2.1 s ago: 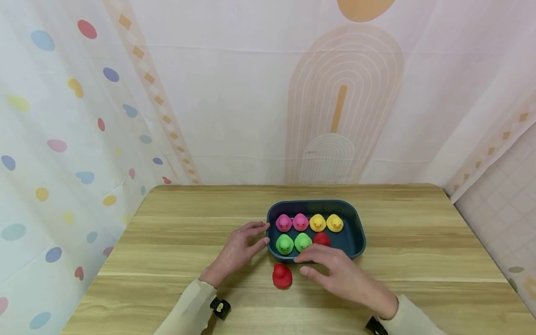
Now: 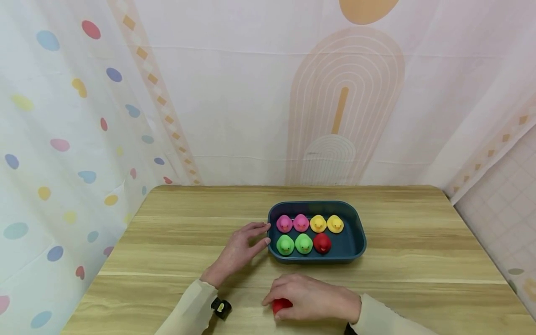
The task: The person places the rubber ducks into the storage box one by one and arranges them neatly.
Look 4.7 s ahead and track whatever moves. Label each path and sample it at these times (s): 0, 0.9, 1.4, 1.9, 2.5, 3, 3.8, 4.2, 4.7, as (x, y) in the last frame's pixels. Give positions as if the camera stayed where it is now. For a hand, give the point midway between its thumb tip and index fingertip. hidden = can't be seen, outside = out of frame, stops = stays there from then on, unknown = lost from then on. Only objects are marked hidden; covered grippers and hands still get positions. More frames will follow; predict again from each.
red rubber duck: (282, 306) (293, 295) (292, 297) (292, 293) (299, 281) (311, 266) (328, 246) (337, 239) (342, 239)
right hand: (257, 309) (273, 296) (276, 296) (276, 291) (285, 279) (297, 264) (316, 245) (326, 235) (330, 234)

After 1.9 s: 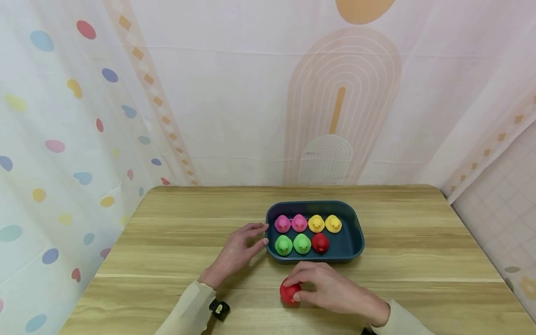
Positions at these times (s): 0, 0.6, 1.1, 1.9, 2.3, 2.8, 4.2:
red rubber duck: (291, 293) (297, 281) (309, 266) (326, 246) (336, 239) (340, 239) hidden
right hand: (275, 292) (284, 279) (295, 264) (314, 245) (324, 235) (328, 234) unknown

